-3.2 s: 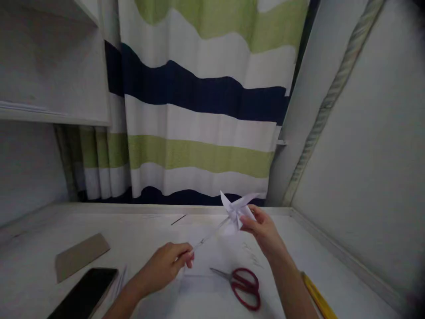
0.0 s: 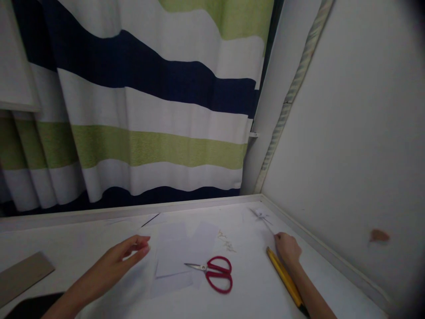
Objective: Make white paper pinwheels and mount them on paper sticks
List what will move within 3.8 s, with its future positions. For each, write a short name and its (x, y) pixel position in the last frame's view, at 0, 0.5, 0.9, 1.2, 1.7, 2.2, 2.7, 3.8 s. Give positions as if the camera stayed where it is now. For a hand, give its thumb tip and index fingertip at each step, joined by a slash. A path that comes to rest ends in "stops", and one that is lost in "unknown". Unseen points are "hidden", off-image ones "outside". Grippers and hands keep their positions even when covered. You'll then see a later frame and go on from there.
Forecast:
square sheet of white paper: (173, 256) (173, 256) (173, 256) (173, 260) (180, 265) (189, 271) (164, 314) outside
red-handled scissors: (212, 271) (212, 271) (212, 271) (208, 276) (210, 276) (204, 286) stops
left hand: (148, 248)/(151, 244) (127, 264)/(131, 261) (150, 318)/(156, 286) (163, 262)/(159, 253) unknown
right hand: (275, 238)/(277, 235) (243, 233)/(244, 231) (202, 270)/(202, 268) (212, 268)/(212, 265) (214, 277)/(211, 272) (203, 272)/(202, 256) outside/(166, 309) (179, 318)/outside

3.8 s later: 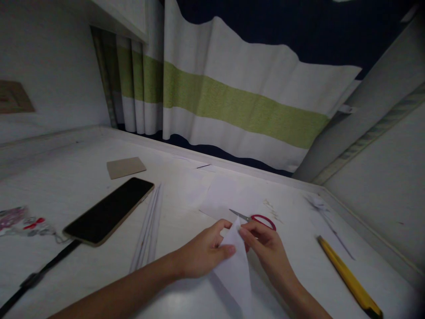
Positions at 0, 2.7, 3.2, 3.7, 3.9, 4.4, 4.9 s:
square sheet of white paper: (235, 268) hidden (228, 220) (218, 219) (226, 225) (228, 237) (237, 254)

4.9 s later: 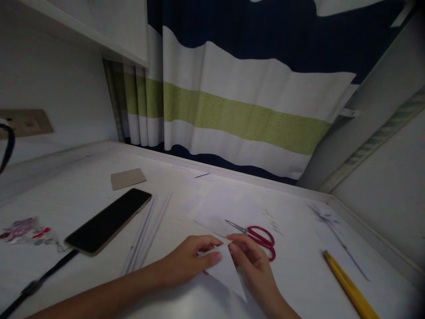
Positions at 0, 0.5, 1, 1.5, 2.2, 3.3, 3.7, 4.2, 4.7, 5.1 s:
square sheet of white paper: (226, 269) (218, 254) (217, 249) (217, 249) (215, 261) (218, 266) (220, 258) (222, 261) (222, 256) (217, 256)
left hand: (223, 255)/(228, 252) (221, 246)/(219, 249) (215, 238)/(214, 238) (216, 238)/(217, 241) (217, 251)/(215, 245) (215, 253)/(214, 257) (215, 266)/(224, 254) (218, 262)/(212, 254) (221, 251)/(220, 246) (218, 243)/(214, 246)
right hand: (232, 248)/(228, 241) (225, 251)/(223, 250) (224, 255)/(223, 255) (224, 261)/(227, 237) (221, 273)/(223, 249) (228, 252)/(227, 255) (232, 273)/(223, 263) (234, 277)/(227, 263) (236, 252)/(240, 242) (230, 252)/(232, 239)

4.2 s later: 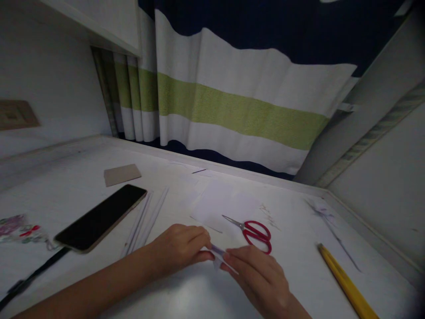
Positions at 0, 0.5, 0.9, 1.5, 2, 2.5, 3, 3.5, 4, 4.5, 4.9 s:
square sheet of white paper: (217, 256) (218, 251) (213, 251) (213, 249) (213, 250) (216, 240) (217, 250) (225, 271) (224, 263) (222, 245) (203, 242)
left hand: (213, 258)/(208, 249) (216, 246)/(216, 241) (214, 238)/(209, 241) (213, 236)/(210, 240) (214, 236)/(206, 243) (216, 240)/(209, 246) (218, 252)/(203, 254) (220, 266)/(201, 281) (217, 258)/(204, 275) (223, 258)/(216, 259) (218, 249)/(213, 266)
right hand: (230, 272)/(222, 258) (232, 246)/(236, 237) (226, 247)/(228, 233) (225, 247)/(224, 239) (229, 241)/(224, 246) (228, 240)/(225, 241) (225, 246)/(223, 246) (226, 246)/(229, 257) (227, 243)/(227, 251) (228, 239)/(223, 265) (213, 260)/(210, 289)

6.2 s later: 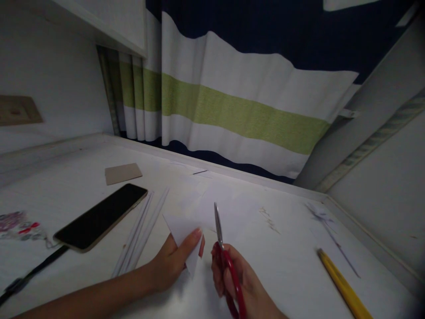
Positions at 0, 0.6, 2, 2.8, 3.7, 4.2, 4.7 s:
square sheet of white paper: (185, 234) (186, 235) (187, 236) (189, 235) (195, 236) (205, 238) (208, 246)
red-handled scissors: (224, 257) (215, 262) (214, 263) hidden (222, 246) (223, 252) (227, 258)
left hand: (200, 230)/(195, 258) (204, 235)/(196, 261) (206, 237)/(197, 263) (206, 236)/(201, 259) (189, 221)/(213, 226) (206, 224)/(210, 234) (218, 266)/(219, 241)
right hand: (220, 262)/(211, 257) (207, 281)/(198, 271) (207, 283)/(197, 276) unknown

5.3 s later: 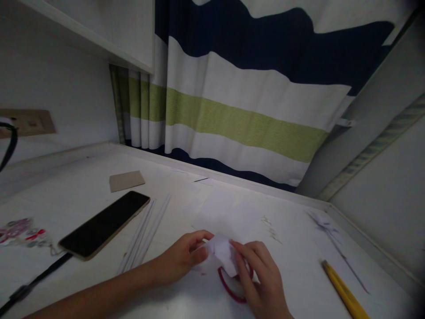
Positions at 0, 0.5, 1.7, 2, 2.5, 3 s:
square sheet of white paper: (221, 252) (214, 248) (216, 247) (226, 234) (206, 222) (194, 210)
red-handled scissors: (230, 280) (230, 280) (230, 280) (230, 280) (230, 280) (224, 262)
left hand: (214, 255)/(220, 249) (212, 235)/(213, 245) (206, 222)/(192, 236) (210, 227)/(198, 238) (208, 229)/(198, 254) (204, 224)/(206, 237)
right hand: (239, 261)/(230, 247) (236, 253)/(237, 230) (243, 238)/(241, 240) (252, 234)/(251, 230) (238, 246)/(237, 238) (234, 273)/(233, 266)

